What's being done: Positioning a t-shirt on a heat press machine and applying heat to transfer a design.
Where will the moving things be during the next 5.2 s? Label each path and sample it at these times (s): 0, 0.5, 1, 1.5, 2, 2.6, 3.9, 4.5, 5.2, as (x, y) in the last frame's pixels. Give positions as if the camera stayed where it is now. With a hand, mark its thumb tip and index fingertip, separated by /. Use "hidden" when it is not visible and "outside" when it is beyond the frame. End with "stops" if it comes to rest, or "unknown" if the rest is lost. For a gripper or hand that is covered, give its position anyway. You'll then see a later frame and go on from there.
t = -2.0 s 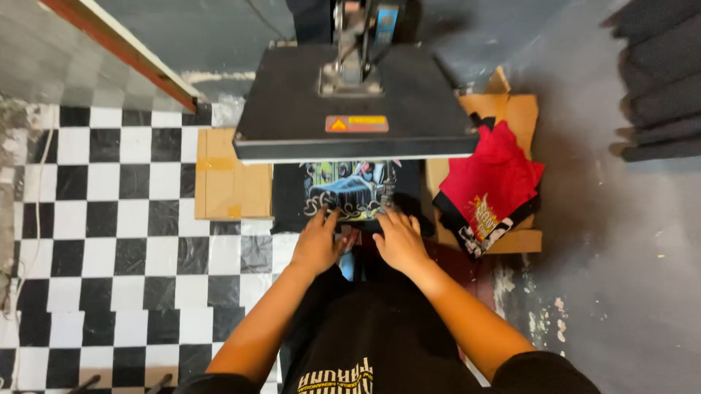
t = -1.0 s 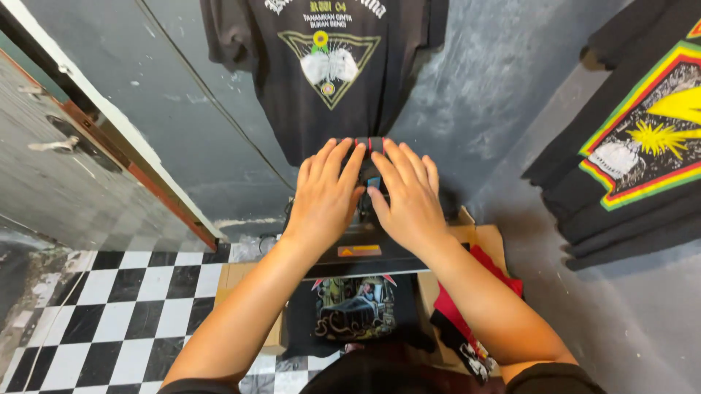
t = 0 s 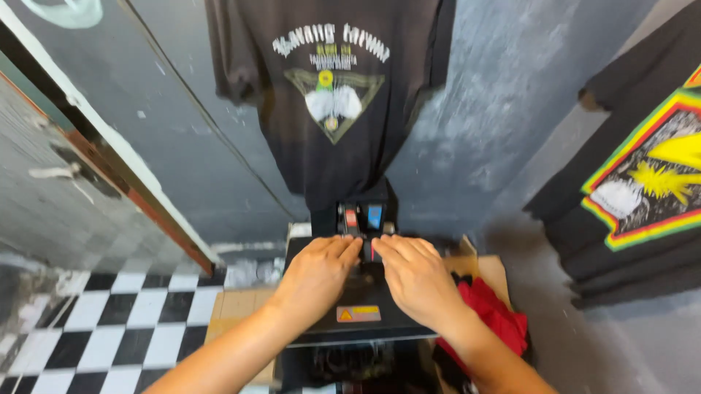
black heat press lid with lever handle: (361, 278) (355, 312) (354, 318) (354, 316) (355, 317) (354, 318) (354, 316) (361, 287) (378, 261)
left hand: (353, 262)/(356, 238) outside/(346, 387) (348, 393)/(345, 389) (347, 385)/(343, 385) (346, 383)/(348, 386) (344, 383)/(347, 386) (346, 382)/(349, 383) (362, 367)/(362, 342) (382, 214)/(375, 195)
right hand: (384, 264)/(376, 242) outside/(370, 390) (364, 391)/(361, 387) (366, 393)/(361, 384) (368, 392)/(360, 385) (365, 392)/(360, 388) outside/(361, 384) (386, 364)/(379, 339) (406, 212)/(408, 192)

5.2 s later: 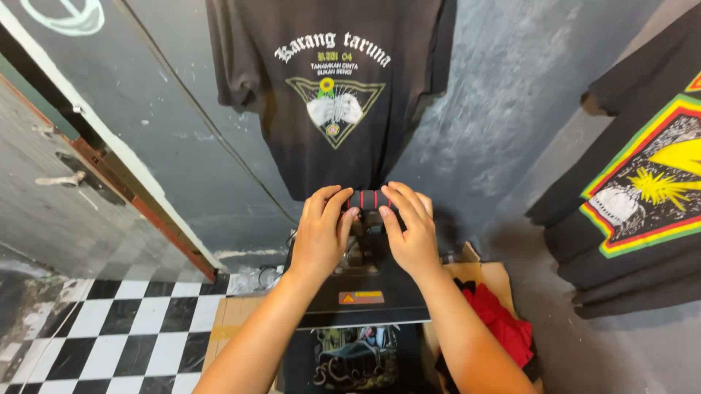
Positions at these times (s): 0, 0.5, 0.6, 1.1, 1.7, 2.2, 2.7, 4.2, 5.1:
black heat press lid with lever handle: (361, 263) (353, 276) stops
black Metallica print t-shirt: (356, 355) (356, 355) (356, 355) (356, 355) (356, 355) (350, 361) (353, 375) (355, 361) (350, 388)
left hand: (357, 210)/(350, 192) (331, 281)/(310, 249) (326, 301)/(304, 272) (328, 369)/(319, 351) outside/(256, 384) outside (262, 393)/outside (269, 372)/(263, 360) (255, 383)/(254, 365)
right hand: (381, 208)/(382, 188) (383, 283)/(396, 251) (384, 296)/(396, 266) (401, 362)/(403, 347) outside/(436, 381) outside/(426, 392) (438, 388)/(443, 384) (432, 376)/(435, 359) (448, 380)/(449, 366)

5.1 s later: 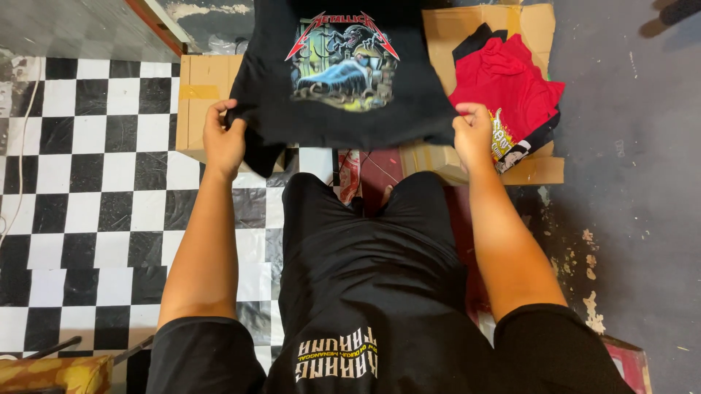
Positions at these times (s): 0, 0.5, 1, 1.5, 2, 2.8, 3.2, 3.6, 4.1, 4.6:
black Metallica print t-shirt: (342, 70) (345, 86) (346, 67) (352, 68) (352, 42) (351, 97) (345, 80) (337, 65) (364, 52) (386, 38)
left hand: (241, 120)/(235, 101) (246, 151)/(227, 141) (287, 146)/(272, 121) (256, 112)/(249, 122) (230, 100)/(231, 103) (261, 148)/(260, 158) (234, 117)/(237, 116) (254, 121)/(252, 121) (228, 103)/(202, 105) (362, 137)/(368, 142)
right hand: (457, 120)/(460, 106) (451, 163)/(455, 153) (408, 145)/(419, 119) (448, 110)/(446, 119) (463, 84)/(476, 83) (455, 123)/(469, 125) (443, 138)/(466, 117) (371, 123)/(366, 115) (409, 121)/(404, 110) (412, 136)/(406, 133)

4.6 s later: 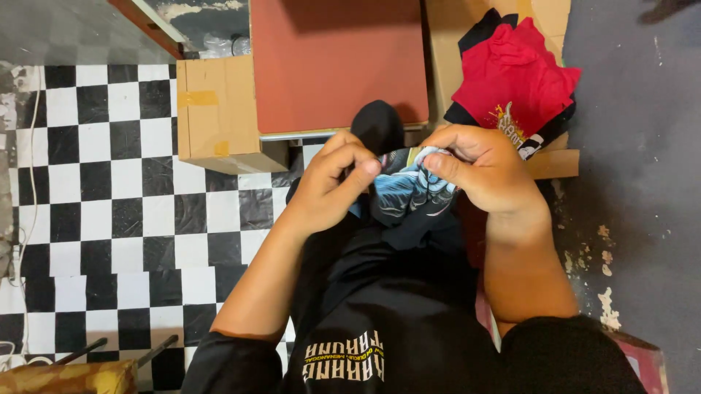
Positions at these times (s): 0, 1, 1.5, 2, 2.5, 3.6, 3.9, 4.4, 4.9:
black Metallica print t-shirt: (403, 184) (382, 192) (385, 197) (392, 196) (392, 199) (392, 191) (385, 186) (389, 189) (391, 187)
left hand: (374, 168)/(380, 170) (369, 186)/(369, 185) (376, 188)/(375, 186) (383, 196)/(379, 183) (385, 192)/(384, 185) (379, 176)/(384, 171) (370, 168)/(371, 163) (372, 174)/(367, 155) (371, 172)/(373, 163)
right hand: (427, 165)/(421, 160) (396, 181)/(401, 183) (396, 193)/(403, 183) (403, 188)/(408, 179) (399, 188)/(404, 171) (406, 175)/(413, 167) (406, 170)/(410, 159) (403, 179)/(408, 151) (408, 168)/(405, 163)

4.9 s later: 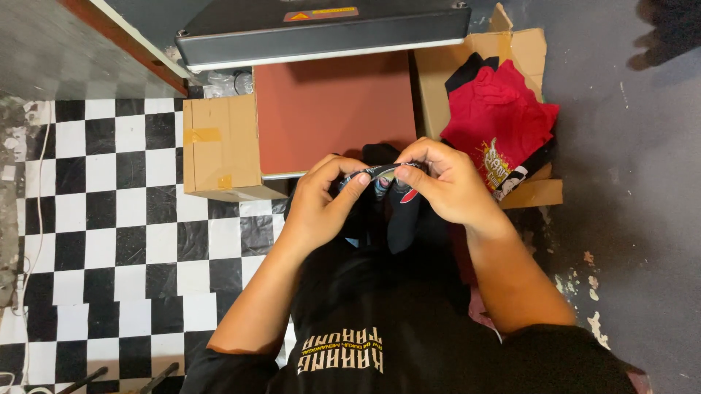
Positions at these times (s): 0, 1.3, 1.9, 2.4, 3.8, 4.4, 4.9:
left hand: (367, 179)/(369, 171) (375, 179)/(378, 174) (369, 183)/(370, 171) (379, 186)/(375, 178) (379, 192)/(367, 183) (374, 189)/(367, 180) (376, 184)/(368, 178)
right hand: (400, 176)/(398, 171) (389, 175)/(393, 159) (398, 179)/(396, 173) (401, 181)/(405, 168) (391, 185)/(393, 180) (394, 180)/(398, 174) (414, 172)/(418, 171)

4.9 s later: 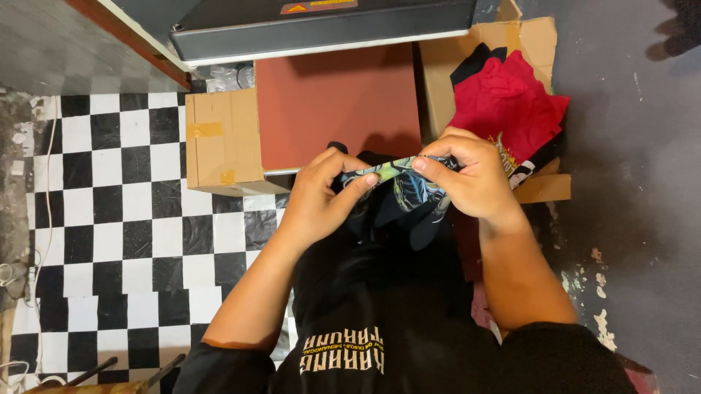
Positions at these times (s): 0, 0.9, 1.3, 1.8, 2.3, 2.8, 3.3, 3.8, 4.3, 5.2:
black Metallica print t-shirt: (396, 190) (390, 183) (387, 189) (388, 190) (384, 194) (383, 191) (377, 194) (379, 186) (378, 186) (384, 192)
left hand: (374, 178)/(366, 172) (336, 151)/(341, 157) (345, 164)/(346, 164) (366, 187)/(362, 177) (366, 183)/(362, 173) (378, 174)/(373, 166) (371, 176)/(371, 167) (369, 178)/(366, 164) (363, 171)/(360, 160) (372, 180)/(373, 166)
right hand: (413, 165)/(418, 165) (427, 158)/(427, 151) (415, 176)/(414, 169) (405, 178)/(404, 164) (397, 179)/(398, 168) (392, 177)/(391, 160) (381, 177)/(383, 166) (395, 167)/(399, 160) (404, 175)/(407, 162) (397, 186)/(409, 164)

